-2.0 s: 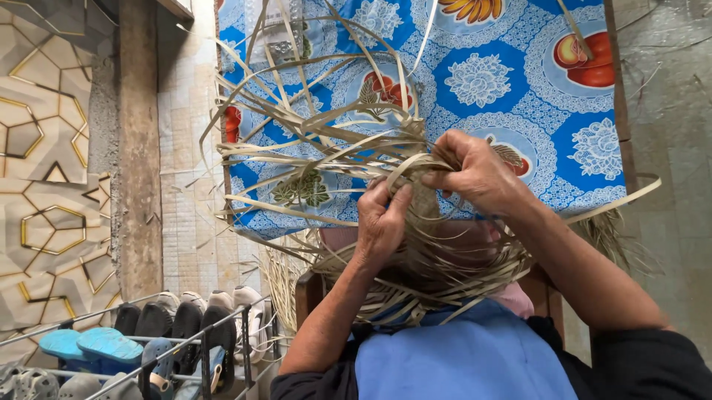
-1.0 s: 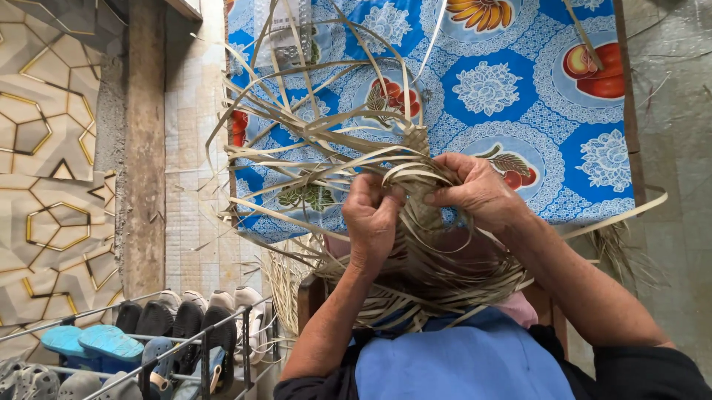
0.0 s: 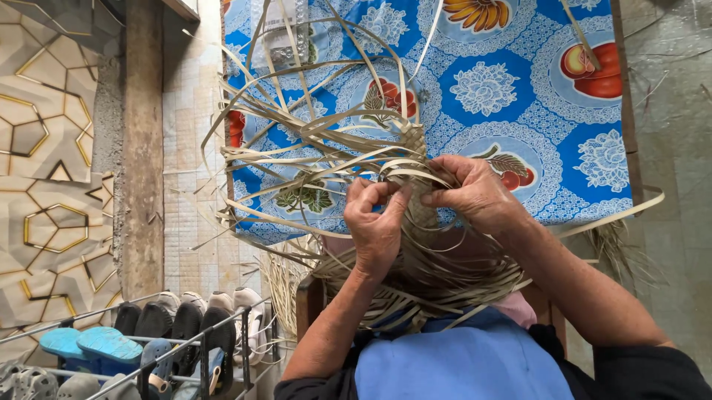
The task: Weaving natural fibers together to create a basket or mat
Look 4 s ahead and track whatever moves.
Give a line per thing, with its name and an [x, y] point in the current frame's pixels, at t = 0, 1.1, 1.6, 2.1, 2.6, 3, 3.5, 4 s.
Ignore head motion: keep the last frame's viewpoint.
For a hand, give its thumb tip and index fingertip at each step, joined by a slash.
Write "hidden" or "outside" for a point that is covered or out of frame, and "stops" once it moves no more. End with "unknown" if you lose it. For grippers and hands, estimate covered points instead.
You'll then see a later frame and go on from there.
left hand: [409, 186]/[398, 190] [422, 199]/[411, 200] [410, 194]/[402, 208] [407, 188]/[408, 189] [413, 206]/[401, 186] [396, 200]/[389, 194] [401, 179]/[391, 185] [371, 191]/[368, 200]
right hand: [415, 201]/[415, 171] [419, 198]/[420, 177] [425, 181]/[426, 168] [425, 164]/[420, 161] [402, 204]/[406, 194] [409, 198]/[416, 185] [406, 204]/[416, 195] [413, 196]/[419, 189]

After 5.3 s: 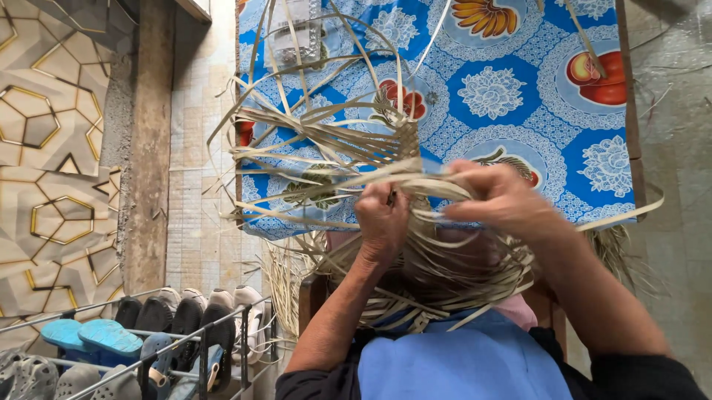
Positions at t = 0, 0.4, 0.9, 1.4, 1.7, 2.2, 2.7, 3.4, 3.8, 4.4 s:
left hand: [396, 188]/[393, 200] [420, 185]/[416, 189] [409, 187]/[409, 194] [352, 161]/[361, 176] [218, 119]/[223, 131] [396, 206]/[398, 212] [409, 193]/[403, 204] [387, 198]/[366, 203] [407, 234]/[410, 203] [432, 315]/[412, 333]
right hand: [439, 219]/[443, 213] [431, 289]/[408, 275] [522, 201]/[527, 189] [441, 231]/[454, 239] [440, 228]/[456, 236] [410, 173]/[403, 159] [422, 168]/[422, 166] [414, 184]/[414, 179] [414, 184]/[411, 187] [422, 195]/[405, 168]

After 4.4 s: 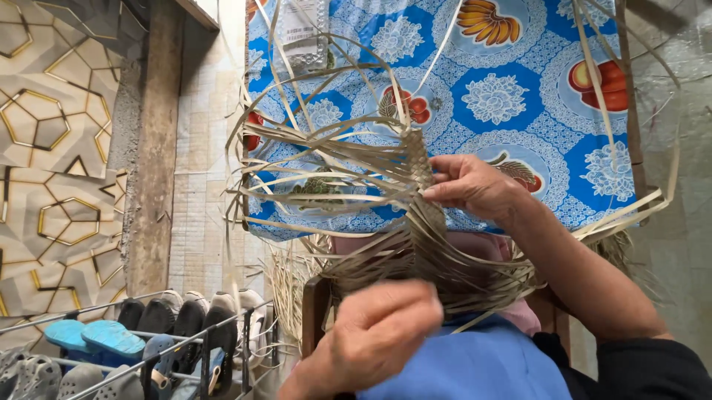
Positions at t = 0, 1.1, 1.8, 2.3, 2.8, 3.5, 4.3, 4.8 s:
left hand: [438, 313]/[418, 330] [403, 211]/[401, 213] [406, 216]/[404, 215] [408, 221]/[406, 219] [408, 221]/[407, 216] [402, 207]/[405, 209] [405, 209]/[404, 219] [402, 206]/[405, 211]
right hand: [426, 197]/[410, 171] [411, 192]/[407, 181] [407, 189]/[402, 171] [420, 188]/[417, 174] [411, 202]/[408, 184] [405, 204]/[406, 184] [409, 192]/[409, 187] [408, 229]/[408, 226]

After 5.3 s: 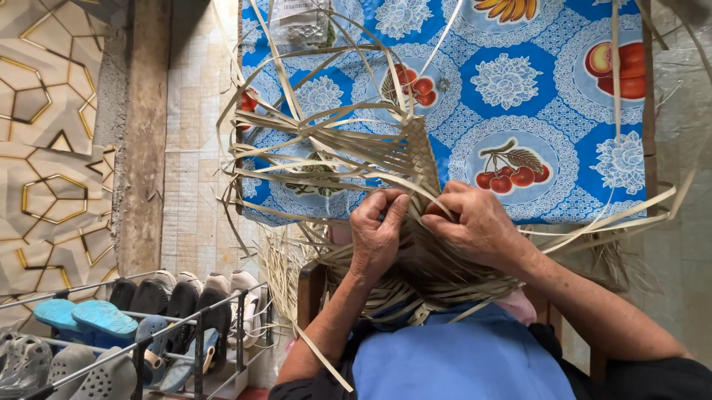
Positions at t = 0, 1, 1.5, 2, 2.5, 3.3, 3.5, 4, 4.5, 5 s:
left hand: [405, 195]/[407, 197] [407, 198]/[406, 196] [401, 195]/[400, 198] [389, 191]/[392, 207] [393, 194]/[398, 203] [413, 197]/[405, 211] [411, 200]/[405, 208] [398, 191]/[399, 198] [400, 188]/[397, 199] [408, 181]/[409, 186]
right hand: [429, 220]/[433, 217] [417, 198]/[399, 201] [405, 181]/[421, 188] [408, 216]/[423, 217] [436, 219]/[448, 222] [425, 189]/[421, 207] [421, 188]/[418, 200] [412, 181]/[420, 184] [390, 177]/[399, 174] [451, 220]/[460, 219]

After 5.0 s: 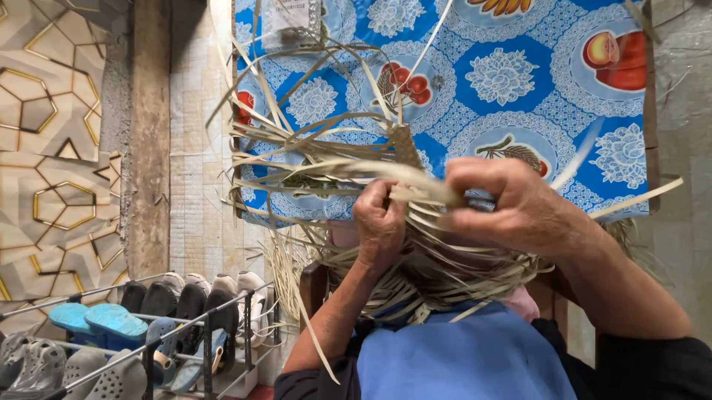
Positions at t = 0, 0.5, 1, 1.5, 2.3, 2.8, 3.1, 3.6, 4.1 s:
left hand: [403, 183]/[404, 187] [410, 191]/[404, 203] [416, 189]/[413, 188] [406, 181]/[407, 201] [401, 183]/[406, 187] [402, 179]/[408, 186] [415, 185]/[413, 193] [401, 191]/[405, 199] [406, 189]/[403, 198]
right hand: [445, 222]/[454, 221] [429, 205]/[443, 208] [427, 183]/[405, 190] [419, 175]/[424, 163] [397, 179]/[399, 174] [432, 198]/[427, 196] [545, 169]/[558, 113] [529, 218]/[542, 226] [451, 248]/[464, 246]

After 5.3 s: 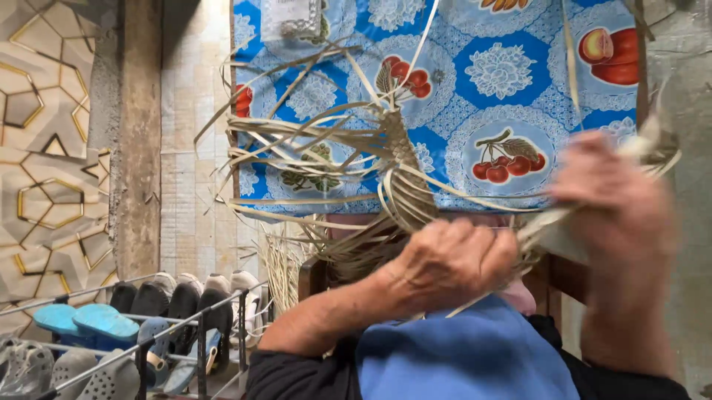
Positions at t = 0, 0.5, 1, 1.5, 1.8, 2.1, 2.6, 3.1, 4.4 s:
partly woven palm-leaf piece with loose strips: [409, 189] [412, 184] [435, 194] [434, 195] [434, 198] [433, 204] [436, 199] [431, 195] [424, 198]
left hand: [502, 244]/[499, 238] [310, 158]/[287, 150] [422, 206]/[417, 193] [423, 180]/[414, 173] [421, 183]/[414, 182] [417, 187]/[407, 184] [391, 168]/[388, 167] [420, 229]/[368, 204] [401, 202]/[400, 206]
right hand: [604, 134]/[593, 145] [455, 136]/[444, 113] [434, 174]/[433, 131] [430, 176]/[432, 139] [412, 184]/[424, 132] [412, 185]/[421, 138] [413, 186]/[417, 156] [419, 184]/[419, 157] [404, 186]/[408, 178]

